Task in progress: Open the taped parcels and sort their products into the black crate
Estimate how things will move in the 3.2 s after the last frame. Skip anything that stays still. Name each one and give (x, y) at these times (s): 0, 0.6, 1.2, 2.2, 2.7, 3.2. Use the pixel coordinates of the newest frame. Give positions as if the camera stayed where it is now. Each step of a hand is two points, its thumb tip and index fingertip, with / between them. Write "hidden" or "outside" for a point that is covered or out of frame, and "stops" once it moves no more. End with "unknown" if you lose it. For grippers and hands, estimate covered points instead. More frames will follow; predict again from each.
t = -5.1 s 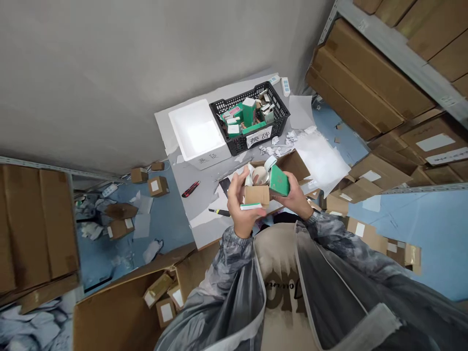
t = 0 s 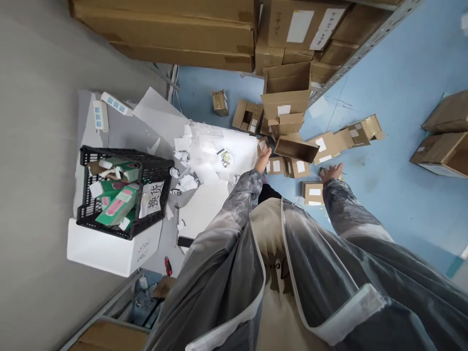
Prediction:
small taped parcel with white label: hidden hidden hidden hidden (234, 322) outside
left hand: (269, 147)/(264, 144) (213, 191)/(220, 175) outside unknown
right hand: (342, 159)/(328, 152) (250, 153)/(235, 151) outside/(163, 346) unknown

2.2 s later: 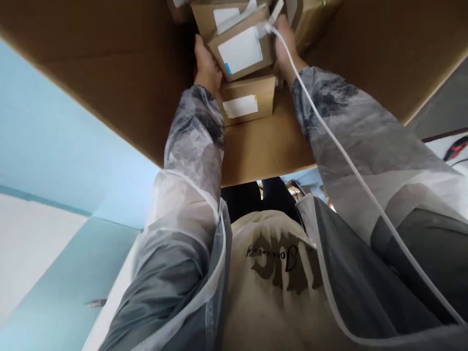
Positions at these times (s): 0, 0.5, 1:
small taped parcel with white label: hidden (276, 17) outside

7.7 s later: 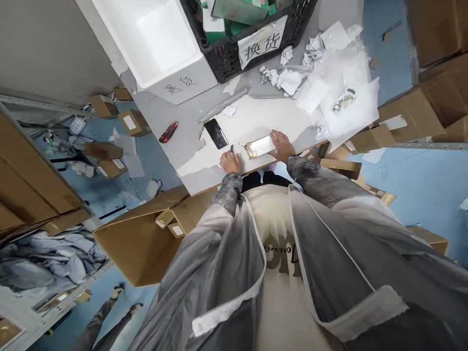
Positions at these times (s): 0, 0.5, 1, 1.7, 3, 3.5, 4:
yellow and black utility knife: (232, 152) (230, 162) (230, 162) (230, 162) (230, 162) (232, 156) hidden
left hand: (236, 155)/(232, 151) (254, 153)/(247, 147) (252, 152)/(247, 151) (253, 144)/(248, 152) unknown
right hand: (263, 152)/(269, 134) (265, 152)/(268, 134) (266, 152)/(266, 135) (265, 152)/(265, 134) (274, 151)/(274, 139) stops

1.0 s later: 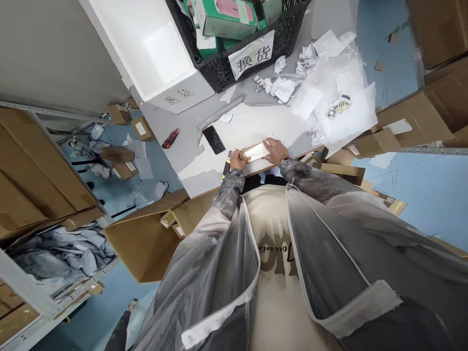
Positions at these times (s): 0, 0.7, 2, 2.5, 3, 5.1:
yellow and black utility knife: (227, 167) (227, 167) (227, 167) (228, 161) hidden (250, 159)
right hand: (261, 157)/(262, 141) (260, 158)/(261, 140) (269, 157)/(270, 144) (267, 153)/(271, 144) (267, 155)/(271, 147) (268, 152)/(271, 149)

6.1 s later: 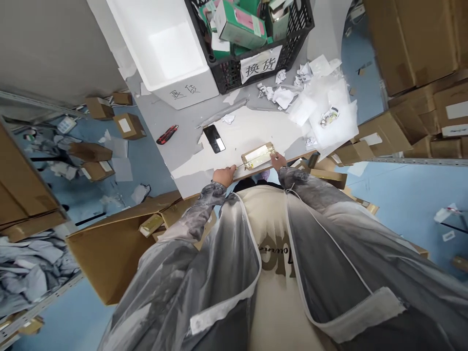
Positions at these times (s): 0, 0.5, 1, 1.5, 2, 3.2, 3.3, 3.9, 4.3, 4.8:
yellow and black utility knife: (235, 169) (236, 170) (232, 169) (242, 163) (242, 159) (237, 153) stops
left hand: (232, 174)/(233, 170) (233, 175)/(236, 170) (231, 173)/(230, 170) (243, 169)/(242, 167) (248, 159)/(243, 161) (249, 152)/(239, 152) (249, 153)/(239, 153) (247, 155)/(241, 153) (246, 156)/(239, 155) (251, 152)/(235, 151)
right hand: (271, 152)/(274, 149) (254, 160)/(252, 147) (255, 157)/(254, 148) (256, 154)/(258, 146) (258, 151)/(263, 150) (254, 149)/(261, 153) (253, 150)/(258, 149) (248, 147)/(248, 137) (250, 137)/(255, 143) (258, 153)/(260, 146)

